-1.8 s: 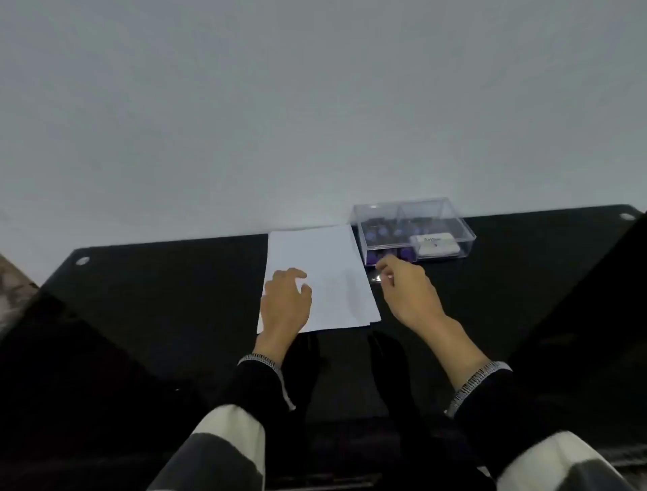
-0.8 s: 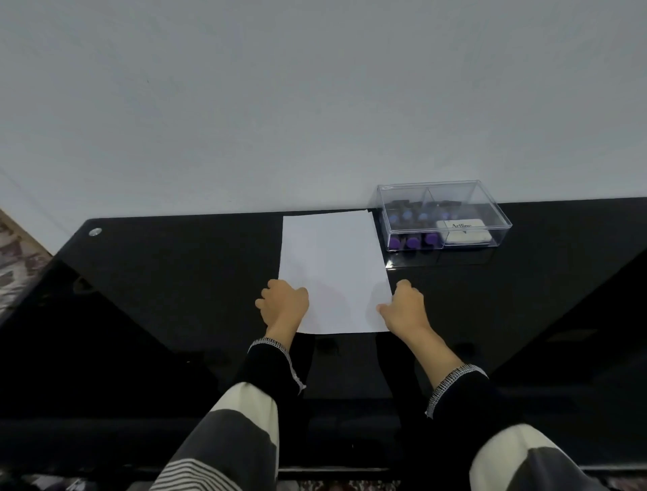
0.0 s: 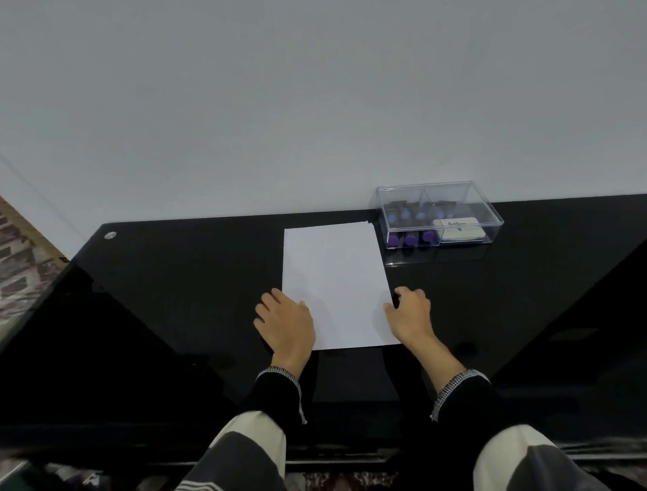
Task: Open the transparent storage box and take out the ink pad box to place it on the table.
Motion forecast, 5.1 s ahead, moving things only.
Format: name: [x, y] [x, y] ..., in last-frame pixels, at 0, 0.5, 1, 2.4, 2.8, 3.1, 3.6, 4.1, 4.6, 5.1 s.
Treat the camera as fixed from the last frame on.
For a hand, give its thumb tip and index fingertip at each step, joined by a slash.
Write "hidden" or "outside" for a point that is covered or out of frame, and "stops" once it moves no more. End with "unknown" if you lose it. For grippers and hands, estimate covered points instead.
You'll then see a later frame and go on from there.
transparent storage box: [438, 223] [438, 223] [438, 223] [438, 223] [438, 223] [438, 223] [438, 223] [438, 223] [467, 291] [491, 285]
clear plastic box lid: [439, 206] [439, 206] [439, 208] [440, 205] [429, 215] [425, 218] [427, 222] stops
left hand: [299, 303]/[275, 295] [365, 294]/[350, 276] [365, 293]/[350, 274] [363, 301]/[351, 281] [357, 292]/[351, 281] [357, 287]/[352, 280] [388, 235]/[389, 236] [347, 268]/[347, 266] [319, 275]/[305, 262] [293, 290]/[284, 291]
right hand: [390, 301]/[395, 291] [428, 253]/[431, 232] [438, 247]/[428, 220] [453, 227]/[431, 216] [431, 227]/[415, 225] [426, 228]/[412, 233] [432, 225]/[426, 229] [423, 267]/[431, 248] [436, 282]/[434, 264] [378, 315]/[376, 299]

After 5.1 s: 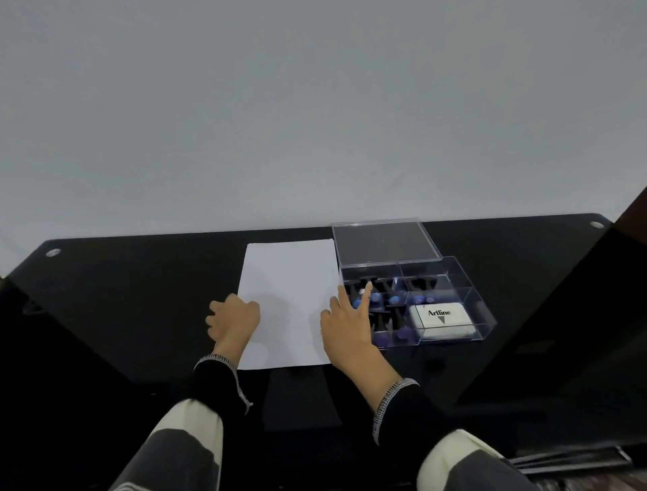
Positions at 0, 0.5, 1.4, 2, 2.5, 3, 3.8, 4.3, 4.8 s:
Artline ink pad case: [442, 320] [442, 320] [445, 300] [444, 300] [414, 259] [313, 315] [330, 321] [384, 347] [414, 365]
left hand: [247, 308]/[239, 309] [279, 312]/[279, 301] [315, 332]/[309, 315] [315, 332]/[308, 319] [313, 327]/[313, 316] [296, 297]/[297, 287] [310, 322]/[311, 305] [353, 352]/[363, 337] [385, 371]/[376, 351]
right hand: [333, 331]/[332, 315] [392, 305]/[397, 293] [430, 287]/[450, 276] [423, 285]/[460, 276] [390, 262]/[398, 234] [327, 304]/[329, 300] [357, 316]/[345, 320] [409, 332]/[400, 331] [446, 352]/[436, 362]

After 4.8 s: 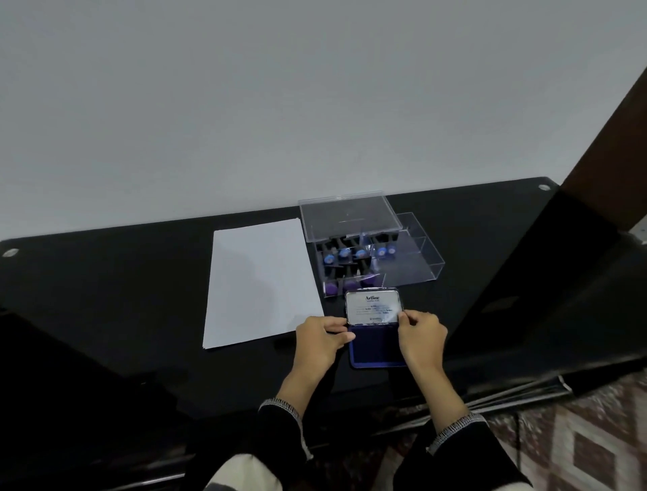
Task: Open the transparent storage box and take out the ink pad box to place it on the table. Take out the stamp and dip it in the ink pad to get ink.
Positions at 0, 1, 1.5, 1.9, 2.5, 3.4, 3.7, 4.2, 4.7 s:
stack of white paper: [260, 280] [260, 280] [260, 280] [258, 280] [254, 290] [271, 343] stops
purple-topped black stamp: hidden [363, 271] [322, 277] [315, 297] [318, 296] [372, 311] [390, 306] [387, 331] [376, 328]
left hand: [351, 335]/[343, 319] [257, 317]/[255, 307] [232, 315]/[208, 309] [222, 310]/[201, 310] [218, 321]/[209, 313] [337, 371]/[325, 331] [330, 367]/[320, 328] [333, 351]/[328, 326] [311, 330]/[312, 316]
right hand: [406, 313]/[397, 323] [360, 266]/[371, 256] [315, 280]/[323, 283] [313, 302]/[320, 300] [315, 304]/[320, 306] [373, 321]/[376, 309] [390, 318]/[393, 307] [374, 321]/[386, 334] [369, 318]/[379, 327]

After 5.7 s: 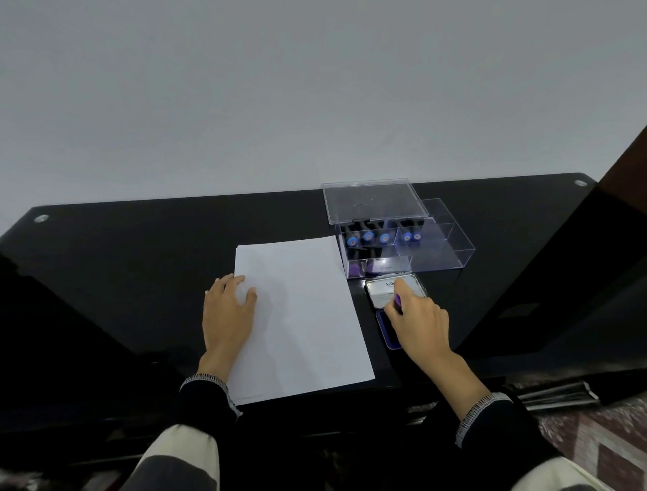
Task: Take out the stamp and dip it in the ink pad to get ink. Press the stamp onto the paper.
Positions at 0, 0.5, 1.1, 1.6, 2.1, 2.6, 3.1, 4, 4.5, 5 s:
purple-topped black stamp: [398, 308] [398, 306] [402, 311] [398, 304] [396, 301] [402, 314] [398, 300] [394, 300] [270, 243] [248, 241]
left hand: [250, 288]/[241, 276] [241, 286]/[236, 276] [240, 289]/[230, 279] [241, 290]/[232, 280] [241, 290]/[231, 280] [240, 290]/[231, 280] [241, 290]/[231, 280] [240, 291]/[235, 280] [235, 286]/[238, 281] [234, 287]/[235, 271]
right hand: [395, 301]/[401, 305] [395, 299]/[400, 302] [394, 297]/[401, 306] [394, 292]/[398, 299] [393, 291]/[397, 298] [396, 306]/[400, 311] [393, 293]/[399, 301] [385, 286]/[392, 295] [261, 235]/[269, 243] [240, 234]/[247, 238]

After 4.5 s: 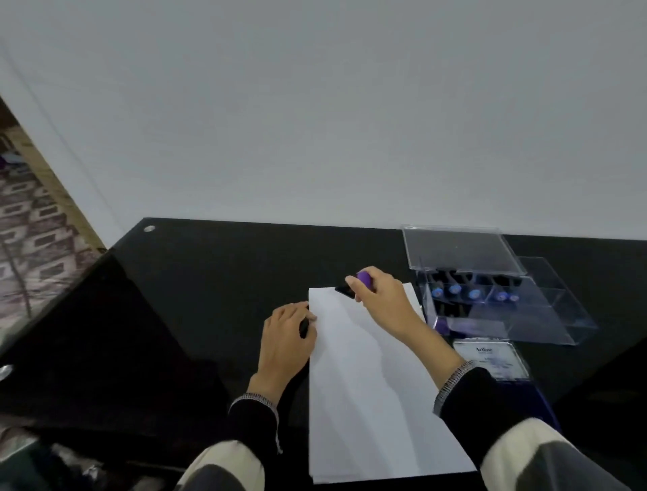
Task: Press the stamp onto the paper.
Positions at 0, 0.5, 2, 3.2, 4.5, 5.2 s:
purple-topped black stamp: [356, 284] [328, 277] [318, 284] stops
left hand: [312, 321]/[314, 317] [310, 322]/[312, 305] [310, 323]/[306, 297] stops
right hand: [349, 276]/[354, 284] [321, 269]/[327, 273] [309, 278]/[319, 276] [310, 283]/[315, 279] [310, 280]/[314, 276] [309, 285]/[315, 282]

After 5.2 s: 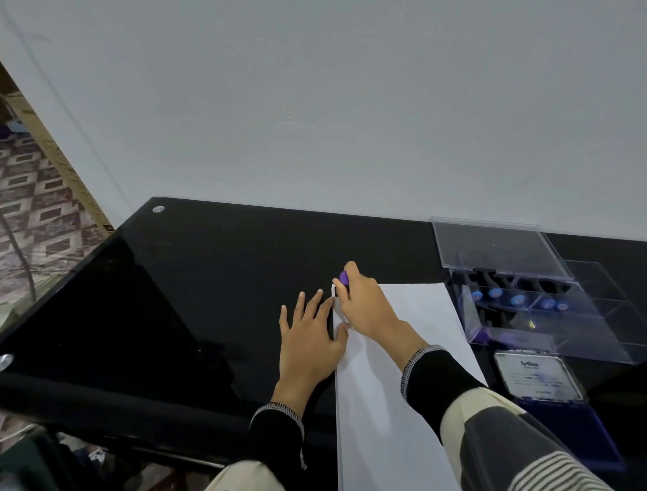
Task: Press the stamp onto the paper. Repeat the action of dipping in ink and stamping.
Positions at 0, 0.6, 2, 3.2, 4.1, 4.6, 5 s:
purple-topped black stamp: [344, 284] [343, 282] [401, 280] [600, 378] [563, 413] stops
left hand: [343, 320]/[329, 291] [344, 319]/[330, 290] [343, 320]/[329, 291] [471, 374]/[485, 365] [540, 455]/[515, 395] [536, 440]/[519, 389] [387, 339]/[403, 323]
right hand: [334, 281]/[340, 278] [333, 278]/[340, 274] [410, 267]/[398, 276] [600, 375]/[589, 371] [551, 398]/[566, 414] [547, 405]/[568, 415] [550, 410]/[568, 418]

